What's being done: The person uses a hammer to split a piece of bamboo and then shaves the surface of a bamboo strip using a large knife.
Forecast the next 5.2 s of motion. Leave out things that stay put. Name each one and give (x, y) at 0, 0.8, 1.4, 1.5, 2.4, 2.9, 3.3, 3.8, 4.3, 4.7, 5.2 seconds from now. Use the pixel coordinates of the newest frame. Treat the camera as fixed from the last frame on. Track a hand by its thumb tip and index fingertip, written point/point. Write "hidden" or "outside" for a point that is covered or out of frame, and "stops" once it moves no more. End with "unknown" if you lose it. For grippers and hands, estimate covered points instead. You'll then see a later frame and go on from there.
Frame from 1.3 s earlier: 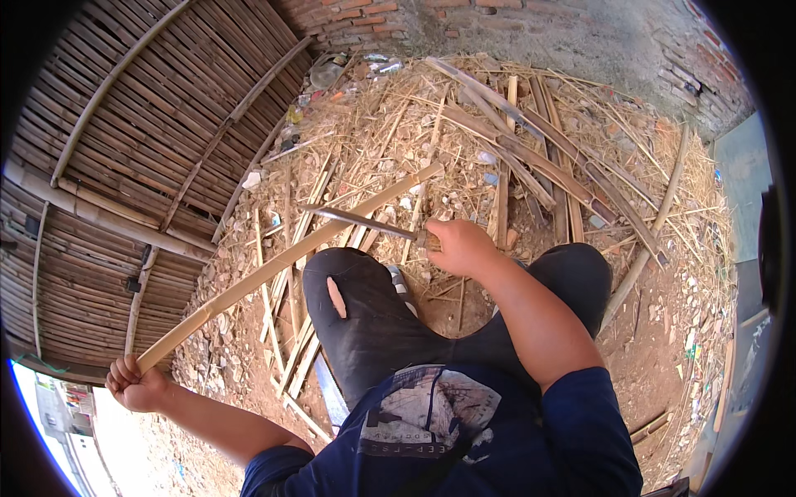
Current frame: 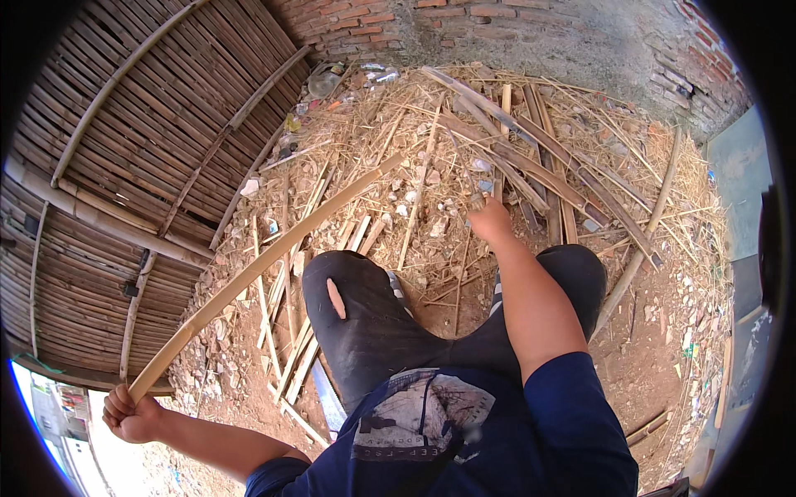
long pale bamboo strip: (274, 252) (319, 202) (349, 192) (353, 188) (358, 176) (368, 166) (378, 166) (380, 173) (383, 180) (343, 209) (358, 215)
large knife with wooden handle: (476, 196) (438, 125) (380, 171) (381, 170) (440, 136) (403, 129) (412, 145) (403, 154) (380, 183) (462, 164) (532, 138)
left hand: (103, 408)/(121, 420) (97, 324)/(113, 339) (125, 236)/(145, 253) (129, 223)/(149, 238) (179, 124)/(207, 133) (220, 98)/(239, 129) (237, 96)/(255, 133) (234, 105)/(253, 139) (226, 125)/(244, 160) (110, 254)/(132, 276) (119, 323)/(133, 335)
right hand: (472, 215)/(484, 205) (454, 196)/(462, 183) (431, 225)/(440, 209) (431, 225)/(440, 209) (445, 197)/(457, 198) (430, 212)/(440, 195) (438, 218)/(449, 205) (431, 227)/(438, 214) (427, 241)/(434, 227) (454, 214)/(462, 215) (486, 165)/(492, 167)

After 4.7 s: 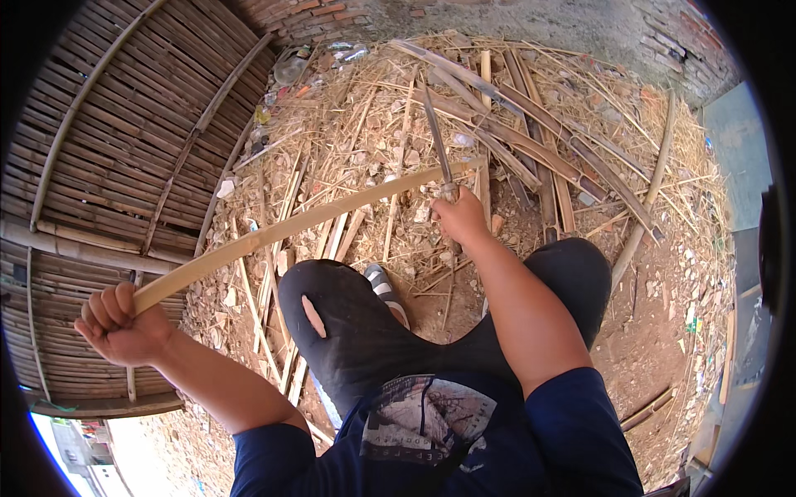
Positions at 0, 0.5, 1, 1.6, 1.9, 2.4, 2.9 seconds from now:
long pale bamboo strip: (305, 221) (315, 234) (401, 182) (324, 225) (289, 260) (299, 223) (297, 209)
large knife with wooden handle: (439, 147) (519, 116) (584, 104) (501, 142) (515, 157) (481, 150) (459, 155)
left hand: (79, 320)/(104, 335) (109, 372)/(123, 382) (178, 310)/(188, 298) (78, 358)/(87, 340) (58, 321)/(87, 289) (110, 225)/(126, 234) (108, 196)/(136, 211)
right hand: (434, 204)/(444, 204) (464, 152)/(473, 153) (509, 135)/(520, 132) (462, 163)/(469, 167) (479, 178)/(487, 185) (454, 180)/(466, 185) (440, 189)/(453, 191)

